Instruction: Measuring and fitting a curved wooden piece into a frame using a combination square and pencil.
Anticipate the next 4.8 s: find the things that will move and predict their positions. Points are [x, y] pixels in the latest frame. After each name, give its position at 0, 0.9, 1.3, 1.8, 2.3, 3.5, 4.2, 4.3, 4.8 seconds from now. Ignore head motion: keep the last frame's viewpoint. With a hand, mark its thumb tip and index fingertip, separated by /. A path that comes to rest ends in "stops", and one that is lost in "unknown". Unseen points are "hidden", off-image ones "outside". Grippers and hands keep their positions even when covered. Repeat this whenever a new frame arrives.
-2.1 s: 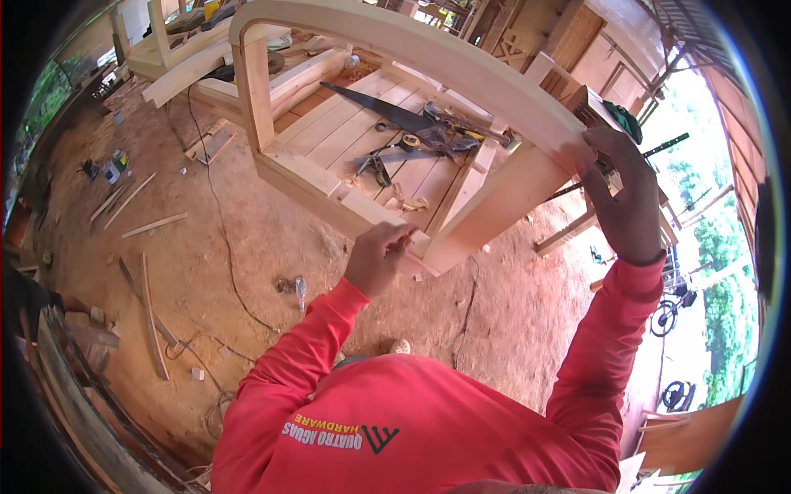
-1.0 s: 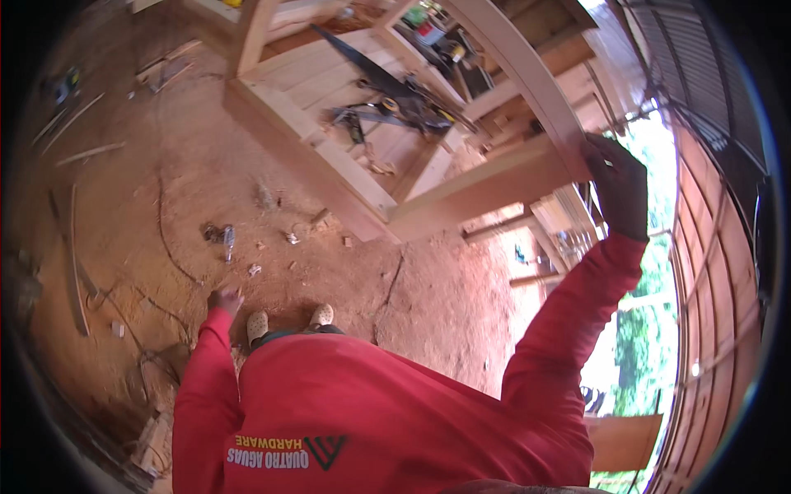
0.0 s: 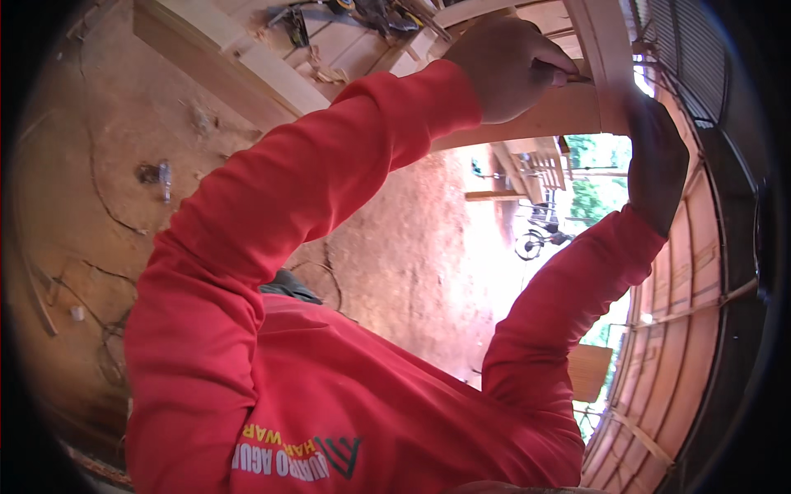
yellow pencil: [573, 78] hidden hidden hidden hidden hidden [446, 205] hidden hidden
left hand: [561, 72]/[566, 64] [556, 63]/[574, 63] [561, 60]/[563, 62] [563, 65]/[561, 69] [561, 67]/[567, 62] [279, 222]/[281, 211] [445, 219]/[436, 210] [427, 223]/[416, 213] [322, 233]/[311, 227]
right hand: [631, 106]/[627, 85] [646, 115]/[644, 101] [651, 113]/[650, 102] [653, 113]/[651, 100] [643, 110]/[642, 95] [598, 172]/[605, 163] [448, 219]/[447, 205] [443, 213]/[439, 199] [361, 225]/[348, 226]

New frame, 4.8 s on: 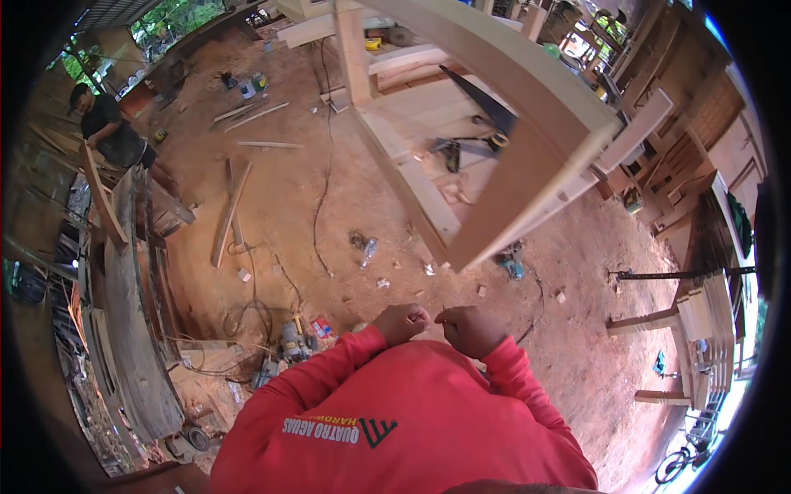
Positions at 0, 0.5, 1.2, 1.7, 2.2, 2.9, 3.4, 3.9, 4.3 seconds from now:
yellow pencil: hidden hidden [349, 163] hidden hidden [336, 18] [300, 27] hidden hidden
left hand: [426, 322]/[423, 316] [356, 267]/[358, 262] [315, 113]/[317, 115] [318, 81]/[321, 82] [248, 99]/[250, 101] [265, 64]/[266, 66] [271, 31]/[272, 32] [264, 15]/[266, 17] [280, 14]/[285, 18]
right hand: [446, 321]/[439, 318] [356, 267]/[353, 266] [340, 162]/[342, 159] [303, 104]/[305, 104] [303, 42]/[310, 35] [323, 27]/[335, 15] [314, 8]/[322, 3] outside outside

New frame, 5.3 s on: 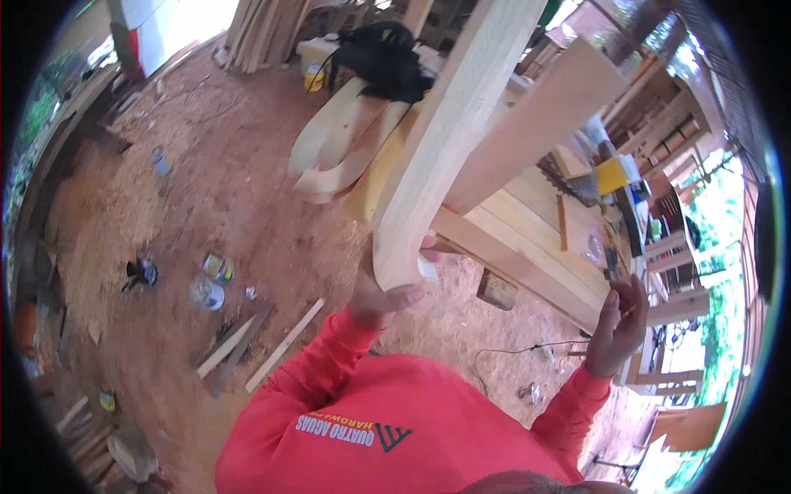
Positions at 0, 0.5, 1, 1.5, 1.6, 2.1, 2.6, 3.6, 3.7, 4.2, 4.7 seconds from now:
curved wooden armrest piece: [447, 123] [647, 302] [605, 488] [582, 493] [598, 490] [611, 479] [639, 451] [675, 412] [680, 403] [694, 358] [709, 317]
left hand: [416, 285]/[410, 225] [486, 377]/[508, 336] [558, 444]/[572, 423] [576, 424]/[566, 428] [596, 428]/[586, 431] [609, 442]/[610, 439] [625, 430]/[625, 423] [655, 403]/[658, 394] [662, 394]/[664, 384] [682, 353]/[685, 345] [703, 308]/[706, 303]
right hand: [617, 293]/[634, 272] [706, 394]/[712, 352] outside outside outside outside [643, 487]/[646, 487] [688, 431]/[690, 429] [692, 423]/[694, 420] [707, 378]/[708, 373] [711, 333]/[714, 322]

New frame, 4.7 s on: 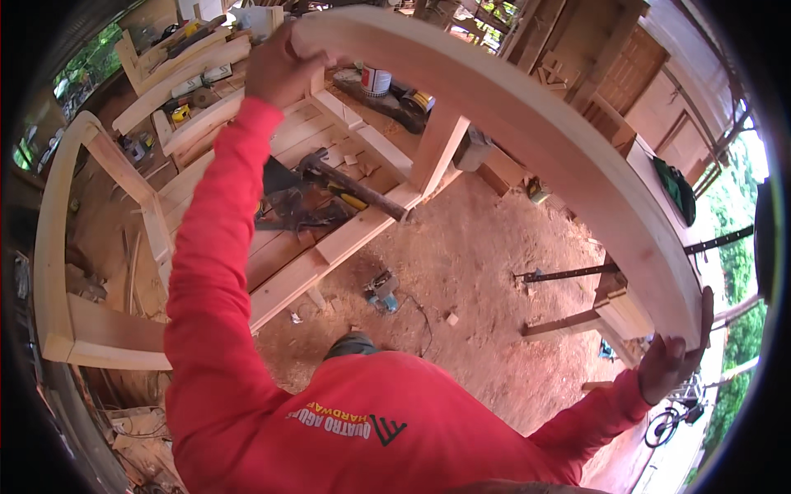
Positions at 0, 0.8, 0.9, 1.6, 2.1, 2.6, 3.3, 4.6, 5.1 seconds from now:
curved wooden armrest piece: [544, 123] [431, 24] [431, 25] [426, 24] [423, 22] [426, 33] [438, 41] stops
left hand: [329, 48]/[307, 20] [329, 6]/outside [326, 10]/outside [318, 20]/[309, 10] [318, 17]/[303, 8] [316, 18]/[299, 14] stops
right hand: [689, 342]/[707, 293] [508, 73]/[533, 55] [513, 79]/[537, 60] [511, 76]/[540, 62] [508, 77]/[535, 60] [502, 78]/[528, 58] [487, 84]/[516, 71] [483, 95]/[499, 84] [483, 92]/[497, 86]

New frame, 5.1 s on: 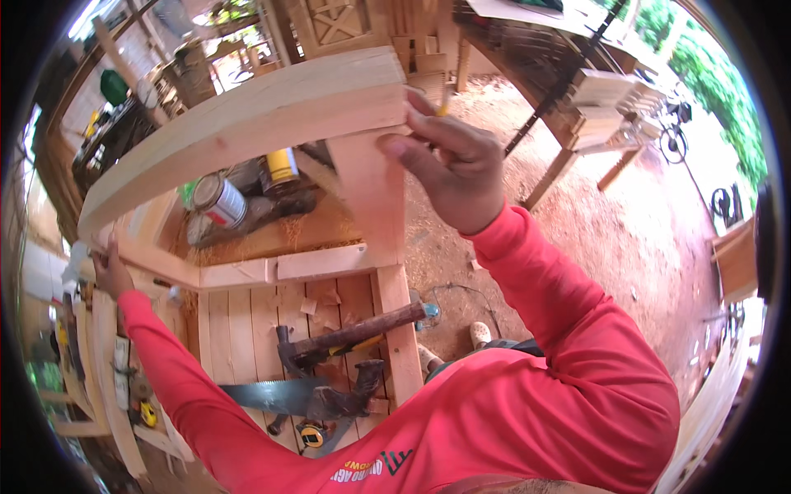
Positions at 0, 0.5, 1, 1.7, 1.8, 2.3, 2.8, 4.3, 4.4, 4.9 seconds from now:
curved wooden armrest piece: [241, 123] [216, 124] [204, 128] [197, 126] [187, 126] [167, 135] [217, 118] [246, 116] [232, 128] [171, 166]
yellow pencil: [442, 109] [475, 98] hidden hidden hidden hidden [464, 91] [457, 81] [450, 80] [348, 64]
left hand: [109, 235]/[98, 239] [115, 224]/[97, 239] [115, 225]/[93, 238] [116, 221]/[102, 234] [115, 221]/[102, 232] [114, 217]/[98, 228] [114, 240]/[95, 244] [274, 91]/[286, 78] [271, 91]/[283, 80] [434, 105]/[365, 12]
right hand: [392, 149]/[396, 118] [433, 124]/[431, 99] [430, 115]/[427, 99] [439, 109]/[441, 86] [440, 102]/[441, 82] [444, 106]/[449, 83] [413, 127]/[417, 100] [414, 113]/[422, 40] [404, 117]/[403, 48] [381, 136]/[348, 73]

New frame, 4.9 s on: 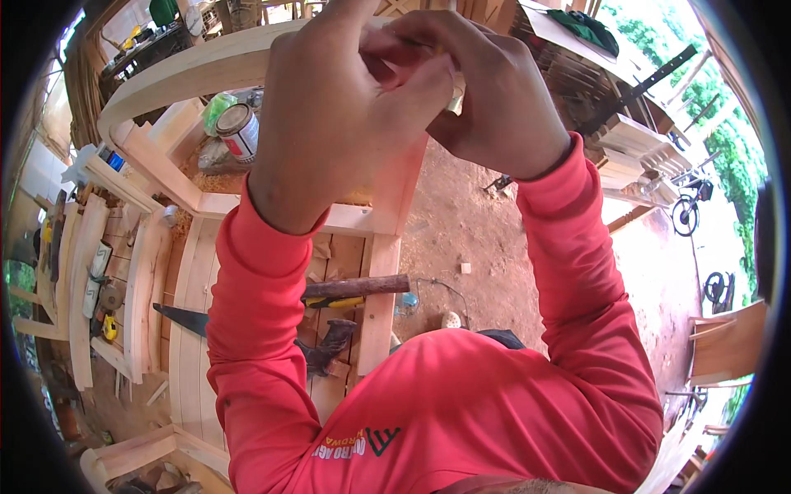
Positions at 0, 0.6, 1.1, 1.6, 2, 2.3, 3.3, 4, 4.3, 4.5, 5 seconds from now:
curved wooden armrest piece: [235, 59] [317, 52] [302, 48] [317, 71] [338, 24] [319, 45] [314, 32] [306, 27] [284, 45] [222, 77] [299, 34]
yellow pencil: [409, 26] [326, 8] [304, 5] [329, 56] [348, 98] [365, 78] [360, 80] [381, 62] [365, 84] [320, 139] hidden
left hand: [473, 66]/outside [304, 8]/outside [295, 8]/outside [314, 13]/outside [336, 114]/[346, 102] [360, 93]/[373, 89] [352, 95]/[365, 89] [374, 76]/[381, 69] [367, 100]/[367, 88] [319, 151]/[315, 138] [430, 205]/[431, 198]
right hand: [421, 89]/[409, 30] [431, 88]/outside [410, 62]/[388, 49] [430, 59]/[416, 1] [473, 5]/outside [465, 9]/[469, 23] [467, 3]/[471, 15] [471, 6]/[470, 9] [468, 20]/[452, 3] [439, 42]/[429, 23] [477, 192]/[451, 150]

